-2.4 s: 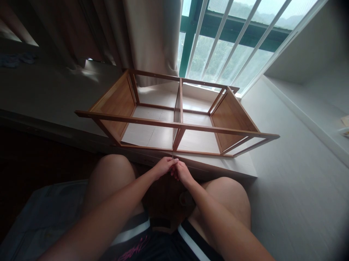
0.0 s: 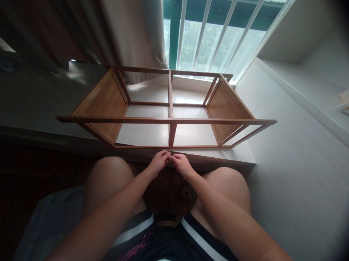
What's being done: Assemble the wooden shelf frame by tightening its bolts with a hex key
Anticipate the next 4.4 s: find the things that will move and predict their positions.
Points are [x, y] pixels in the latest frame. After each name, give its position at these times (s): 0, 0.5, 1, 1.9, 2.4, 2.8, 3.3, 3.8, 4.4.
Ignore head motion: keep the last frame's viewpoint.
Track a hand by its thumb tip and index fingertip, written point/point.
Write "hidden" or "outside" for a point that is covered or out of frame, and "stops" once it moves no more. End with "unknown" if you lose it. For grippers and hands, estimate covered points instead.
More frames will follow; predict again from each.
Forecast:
small metal hex key: [171, 154] [171, 154] [171, 154] [170, 154] [171, 156] [172, 153] [174, 139] [173, 132] [172, 126]
left hand: [172, 152]/[170, 158] [173, 153]/[170, 159] [172, 153]/[170, 158] [172, 155]/[171, 159] [172, 155]/[171, 159] [173, 153]/[171, 158] [167, 139]/[165, 138] [168, 136]/[169, 130] [173, 138]/[174, 133]
right hand: [170, 156]/[175, 163] [171, 158]/[173, 164] [170, 157]/[169, 164] [170, 159]/[168, 167] [170, 161]/[171, 166] [170, 159]/[171, 165] [173, 147]/[172, 158] [175, 136]/[175, 153] [176, 128]/[172, 146]

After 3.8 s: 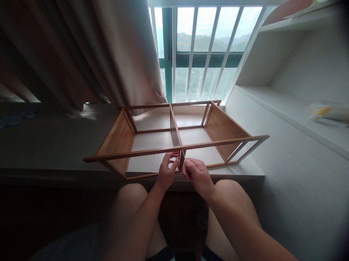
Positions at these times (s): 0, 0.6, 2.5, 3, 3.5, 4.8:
right hand: [186, 160]/[188, 175] [186, 153]/[185, 169] [185, 158]/[186, 166] [188, 155]/[187, 166] [186, 154]/[181, 167] [187, 162]/[186, 174]

